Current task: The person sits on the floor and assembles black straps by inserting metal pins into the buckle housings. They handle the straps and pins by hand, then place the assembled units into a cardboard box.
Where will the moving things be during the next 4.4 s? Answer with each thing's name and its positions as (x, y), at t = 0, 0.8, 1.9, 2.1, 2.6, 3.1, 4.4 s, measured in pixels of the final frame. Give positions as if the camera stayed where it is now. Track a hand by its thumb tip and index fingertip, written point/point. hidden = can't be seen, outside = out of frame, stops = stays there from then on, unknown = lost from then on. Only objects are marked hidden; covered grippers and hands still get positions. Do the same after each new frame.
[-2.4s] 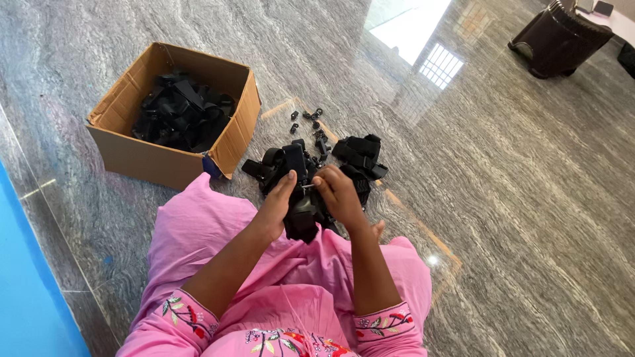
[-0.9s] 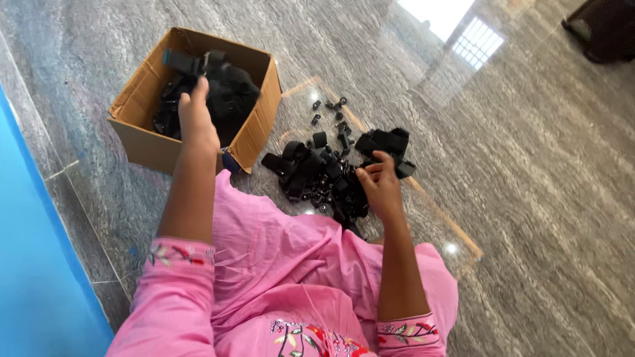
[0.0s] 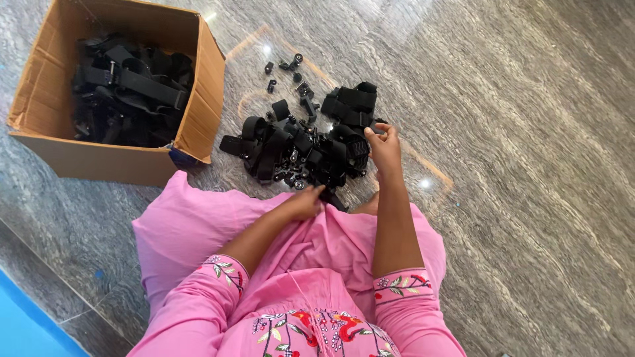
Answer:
black head strap with phone clamp: (332, 167) (304, 122) (323, 138) (315, 137) (340, 127) (355, 136) (308, 138)
left hand: (323, 205)/(324, 183) (303, 148)/(302, 116) (326, 176)/(323, 174) (308, 151)/(314, 159) (301, 155)/(305, 137) (301, 167)/(310, 143) (275, 136)/(283, 141)
right hand: (366, 129)/(376, 126) (325, 159)/(325, 144) (370, 127)/(370, 128) (396, 144)/(389, 125) (442, 134)/(436, 126) (437, 128)/(447, 106) (344, 159)/(336, 147)

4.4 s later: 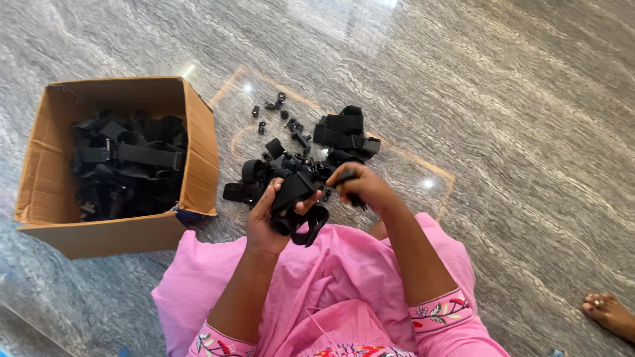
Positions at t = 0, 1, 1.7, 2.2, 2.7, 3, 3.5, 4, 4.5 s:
black head strap with phone clamp: (303, 198) (323, 184) (317, 193) (314, 200) (334, 206) (334, 212) (335, 213) (335, 211) (338, 205)
left hand: (270, 186)/(278, 188) (266, 177)/(281, 178) (304, 187)/(314, 190) (313, 198)/(315, 183) (328, 205)/(330, 205) (330, 206)/(337, 213) (338, 205)/(341, 211) (339, 202)/(341, 208) (340, 199)/(343, 207)
right hand: (341, 190)/(331, 180) (370, 159)/(370, 153) (333, 180)/(330, 179) (332, 177)/(328, 172) (353, 162)/(352, 159) (353, 162)/(354, 158) (339, 169)/(338, 164) (342, 167)/(344, 162) (344, 165)/(346, 159)

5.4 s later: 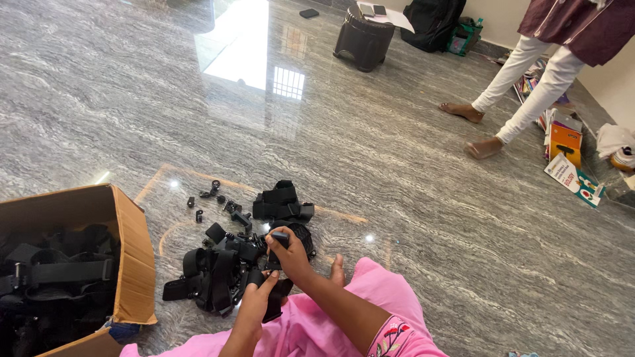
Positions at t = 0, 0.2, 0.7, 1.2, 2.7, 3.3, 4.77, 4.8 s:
left hand: (275, 273)/(278, 278) (276, 273)/(278, 277) (275, 275)/(278, 277) (274, 276)/(279, 277) (271, 283)/(277, 280) (271, 286)/(274, 275) (266, 284)/(270, 273) (266, 284)/(270, 273)

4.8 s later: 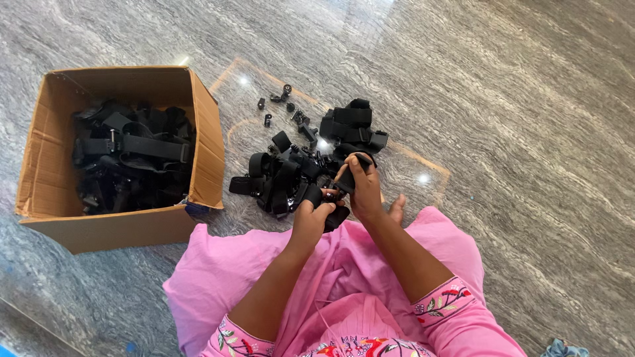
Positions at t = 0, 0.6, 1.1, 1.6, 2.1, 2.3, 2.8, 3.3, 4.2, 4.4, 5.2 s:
black head strap with phone clamp: (332, 200) (332, 203) (331, 204) (332, 203) (328, 203) (329, 204) (329, 217) (326, 216) (324, 224) (324, 220) (320, 210)
left hand: (331, 205)/(337, 195) (332, 208)/(336, 199) (330, 207)/(335, 200) (329, 206)/(336, 200) (325, 202)/(328, 197) (329, 201)/(336, 199) (316, 194)/(338, 200) (312, 191)/(331, 196) (319, 203)/(336, 207) (316, 197)/(337, 204) (306, 188)/(327, 195)
right hand: (354, 159)/(349, 160) (349, 160)/(348, 159) (344, 162)/(345, 159) (344, 163)/(344, 162) (334, 167)/(339, 164) (331, 165)/(337, 162) (339, 178)/(332, 166) (331, 178)/(327, 171) (331, 189)/(328, 178) (329, 190)/(325, 178) (366, 145)/(353, 156)

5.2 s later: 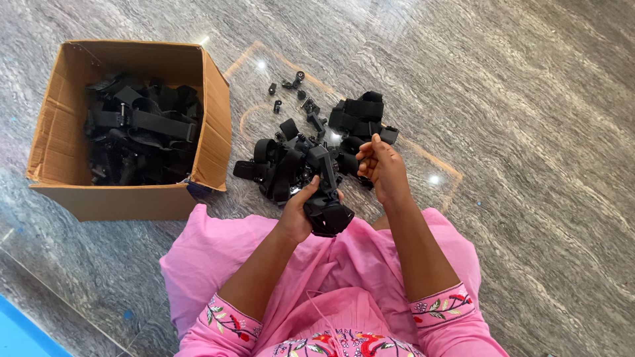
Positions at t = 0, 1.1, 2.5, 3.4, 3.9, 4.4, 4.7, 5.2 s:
black head strap with phone clamp: (325, 200) (242, 166) (256, 163) (245, 162) stops
black head strap with phone clamp: (274, 170) (274, 170) (287, 164) (286, 159) (352, 119) (345, 122) stops
black elastic strap bundle: hidden (305, 146) (305, 146) (305, 146) (305, 146) (305, 146) (294, 148) (294, 137)
left hand: (313, 177)/(334, 186) (214, 156)/(245, 149) (231, 149)/(259, 147) (213, 150)/(242, 146) (211, 151)/(234, 144) stops
right hand: (379, 137)/(365, 148) (364, 147)/(359, 155) (288, 204)/(289, 168) (292, 191)/(282, 178) (362, 136)/(368, 118) (328, 148)/(338, 131) (293, 186)/(284, 172) (306, 149)/(309, 143)

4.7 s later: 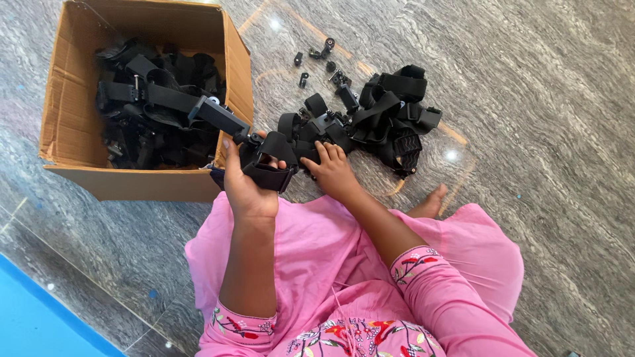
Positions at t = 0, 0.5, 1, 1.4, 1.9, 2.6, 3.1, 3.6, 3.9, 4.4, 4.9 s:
black elastic strap bundle: (319, 137) (320, 126) (403, 113) (404, 123) (404, 123) hidden hidden hidden hidden hidden hidden
black elastic strap bundle: (316, 105) (316, 105) (316, 105) (316, 105) (332, 118) (396, 122) (395, 121) (386, 122) (386, 122) (361, 116) (345, 128)
left hand: (222, 142)/(251, 132) (220, 142)/(250, 133) (217, 142)/(249, 134) (222, 142)/(252, 134) (230, 141)/(266, 137) (232, 143)/(264, 136) (234, 143)/(270, 139) (233, 145)/(264, 138) (227, 145)/(262, 139) (229, 144)/(257, 136) (237, 142)/(259, 134)
right hand: (312, 171)/(303, 156) (330, 133)/(334, 126) (394, 111)/(406, 106) (342, 126)/(342, 119) (358, 135)/(353, 133) (418, 109)/(420, 101) (408, 103)/(407, 95) (350, 164)/(331, 144) (353, 152)/(348, 139) (347, 142)/(345, 133) (353, 104)/(353, 103)

